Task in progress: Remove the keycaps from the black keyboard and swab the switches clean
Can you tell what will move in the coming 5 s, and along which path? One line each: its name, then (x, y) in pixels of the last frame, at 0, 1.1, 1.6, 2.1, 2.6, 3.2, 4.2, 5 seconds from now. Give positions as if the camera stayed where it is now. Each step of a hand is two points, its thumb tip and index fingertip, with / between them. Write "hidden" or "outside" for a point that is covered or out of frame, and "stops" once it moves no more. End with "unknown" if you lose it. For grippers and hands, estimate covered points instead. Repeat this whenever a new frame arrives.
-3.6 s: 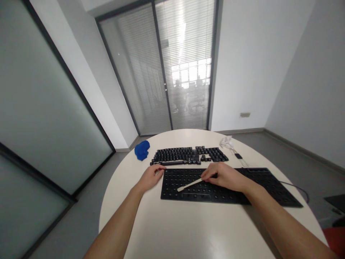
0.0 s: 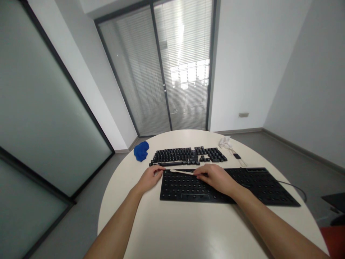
long white cleaning swab: (186, 173) (182, 175) (184, 174) (188, 174) (192, 174) (195, 174) (198, 174) (203, 174)
right hand: (199, 176)/(193, 176) (195, 177)/(190, 178) (198, 176)/(193, 177) (201, 175)/(197, 176) (205, 175)/(201, 176) (207, 175)/(204, 176) (211, 175)/(208, 178) (214, 177)/(213, 178)

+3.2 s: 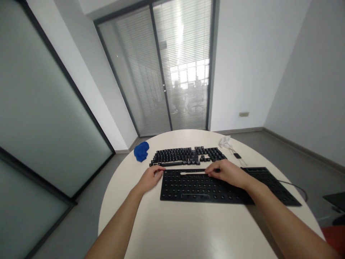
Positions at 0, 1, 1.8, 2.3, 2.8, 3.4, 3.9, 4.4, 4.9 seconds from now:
long white cleaning swab: (197, 173) (200, 173) (205, 174) (204, 173) (196, 172) (192, 173) (192, 173) (194, 173) (196, 173)
right hand: (209, 174)/(206, 175) (214, 174)/(211, 177) (217, 176)/(216, 177) (216, 176)/(214, 178) (207, 174)/(204, 175) (204, 173)/(201, 175) (204, 175)/(200, 176) (205, 175)/(202, 177) (207, 174)/(205, 176)

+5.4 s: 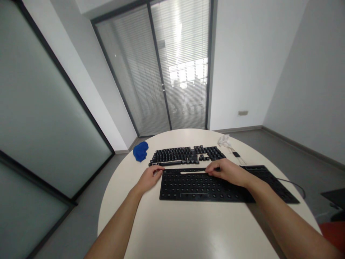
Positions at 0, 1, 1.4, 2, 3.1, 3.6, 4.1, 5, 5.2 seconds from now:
right hand: (209, 173)/(207, 175) (212, 172)/(209, 174) (213, 172)/(210, 174) (215, 172)/(211, 174) (215, 172)/(213, 174) (217, 172)/(213, 173) (209, 169)/(205, 171) (205, 173)/(200, 174) (207, 173)/(202, 174)

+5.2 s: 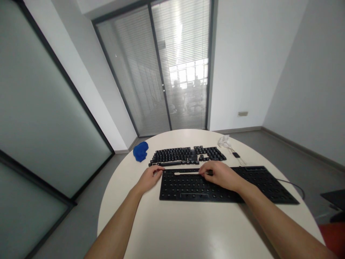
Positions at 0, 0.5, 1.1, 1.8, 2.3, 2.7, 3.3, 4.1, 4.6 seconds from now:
long white cleaning swab: (190, 173) (184, 169) (186, 169) (191, 169) (195, 169) (197, 169) (199, 169) (202, 169) (203, 169)
right hand: (205, 174)/(201, 175) (197, 172)/(192, 172) (200, 173)/(193, 174) (206, 173)/(199, 172) (208, 172)/(202, 172) (210, 171)/(204, 171) (213, 171)/(207, 171) (216, 171)/(211, 171) (217, 172)/(212, 171)

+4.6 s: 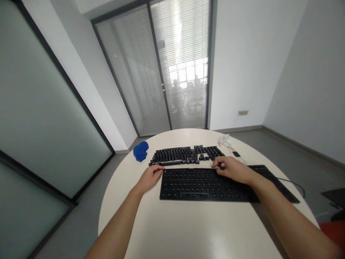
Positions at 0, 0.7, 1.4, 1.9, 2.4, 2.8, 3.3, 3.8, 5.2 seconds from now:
long white cleaning swab: (205, 168) (203, 168) (198, 166) (186, 168) (189, 168) (190, 167) (192, 167) (194, 167) (201, 167)
left hand: (162, 171)/(165, 168) (162, 171)/(165, 169) (163, 170)/(166, 168) (165, 170)/(168, 168) (164, 170)/(168, 168) (164, 170)/(167, 168) (163, 170)/(167, 168) (163, 170)/(167, 168) (169, 176)/(173, 170)
right hand: (219, 170)/(214, 169) (214, 171)/(210, 170) (205, 167)/(203, 168) (194, 169)/(190, 170) (196, 169)/(193, 170) (197, 169)/(194, 170) (199, 169)/(195, 169) (200, 169)/(196, 169) (208, 167)/(205, 168)

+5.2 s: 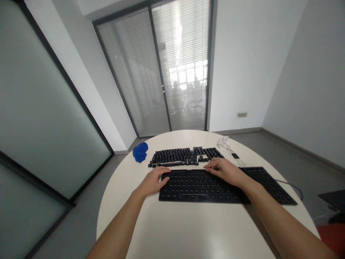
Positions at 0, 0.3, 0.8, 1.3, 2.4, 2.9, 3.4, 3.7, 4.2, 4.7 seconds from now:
long white cleaning swab: (200, 168) (202, 168) (204, 169) (207, 169) (211, 170) (210, 170) (212, 169) (214, 169) (216, 168) (218, 168)
right hand: (206, 169)/(203, 169) (208, 169)/(205, 169) (210, 170)/(208, 170) (214, 170)/(211, 169) (219, 171)/(215, 170) (219, 171)/(212, 170) (221, 171)/(216, 170) (223, 171)/(217, 169) (225, 171)/(219, 168) (226, 170)/(223, 169)

